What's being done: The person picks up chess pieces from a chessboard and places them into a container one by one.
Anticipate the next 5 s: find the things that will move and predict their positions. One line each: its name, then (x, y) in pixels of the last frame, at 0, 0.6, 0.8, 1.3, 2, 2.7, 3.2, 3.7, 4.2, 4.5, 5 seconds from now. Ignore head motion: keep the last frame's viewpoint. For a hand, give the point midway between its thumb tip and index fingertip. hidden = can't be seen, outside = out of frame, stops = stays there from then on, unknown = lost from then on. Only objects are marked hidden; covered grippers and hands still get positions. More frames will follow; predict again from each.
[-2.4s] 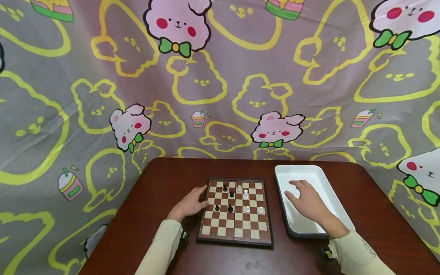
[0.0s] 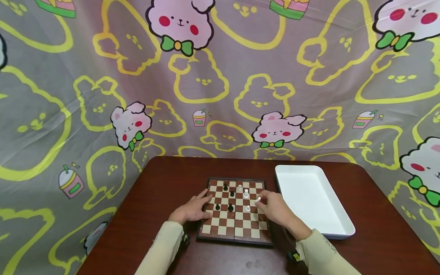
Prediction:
small white chess piece: (258, 200) (279, 180) (285, 177) (290, 178) (290, 181) (286, 187) stops
right hand: (256, 203) (277, 183) (283, 180) (288, 181) (289, 184) (286, 181) (267, 190) (251, 205) (245, 208) stops

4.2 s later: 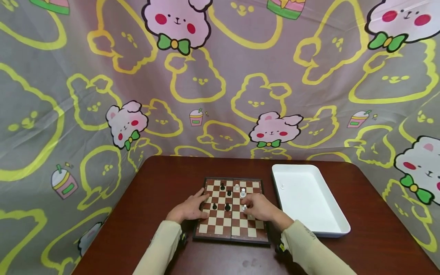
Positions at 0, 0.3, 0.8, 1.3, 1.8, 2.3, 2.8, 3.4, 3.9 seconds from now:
small white chess piece: (244, 208) (244, 208) (245, 209) (246, 204) (257, 193) (280, 181) (295, 178) (298, 181) (290, 185)
right hand: (241, 208) (242, 210) (242, 211) (244, 206) (255, 195) (277, 183) (292, 181) stops

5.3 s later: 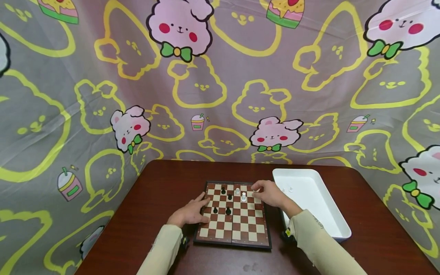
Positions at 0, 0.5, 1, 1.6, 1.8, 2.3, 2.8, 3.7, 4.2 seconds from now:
tall white chess piece: (244, 197) (244, 197) (244, 197) (243, 196) (243, 196) (244, 198) (245, 193) (270, 177) (288, 178)
right hand: (252, 192) (247, 196) (243, 198) (242, 201) (242, 202) (242, 202) (243, 198) (267, 181) (286, 182)

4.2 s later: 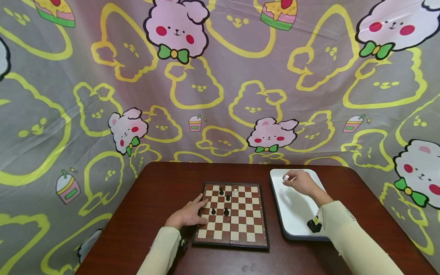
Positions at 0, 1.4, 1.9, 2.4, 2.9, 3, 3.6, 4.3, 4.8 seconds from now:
tall white chess piece: (286, 178) (295, 189) stops
right hand: (284, 182) (294, 184) (278, 182) (250, 191) (238, 193) (238, 193) (234, 192) (234, 194) (237, 191)

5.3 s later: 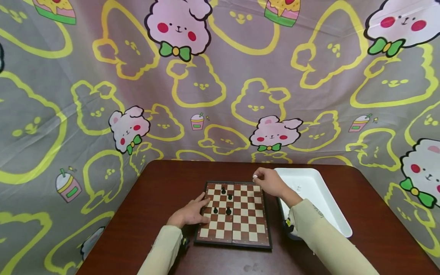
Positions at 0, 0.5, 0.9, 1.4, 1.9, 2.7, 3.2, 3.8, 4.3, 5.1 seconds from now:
small white chess piece: (255, 177) (280, 175) (292, 178) (299, 185) (297, 196) stops
right hand: (253, 180) (279, 177) (292, 180) (299, 187) (297, 185) (256, 198) (233, 209) (226, 212) stops

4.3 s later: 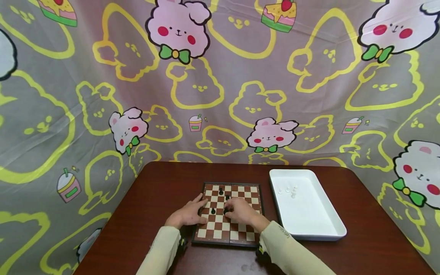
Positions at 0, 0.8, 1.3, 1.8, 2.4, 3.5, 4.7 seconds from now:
black chess piece: (225, 210) (226, 210) (233, 202) (250, 186) (277, 172) (300, 177) (276, 183)
right hand: (224, 212) (224, 213) (231, 205) (248, 190) (275, 176) (298, 182) (276, 179)

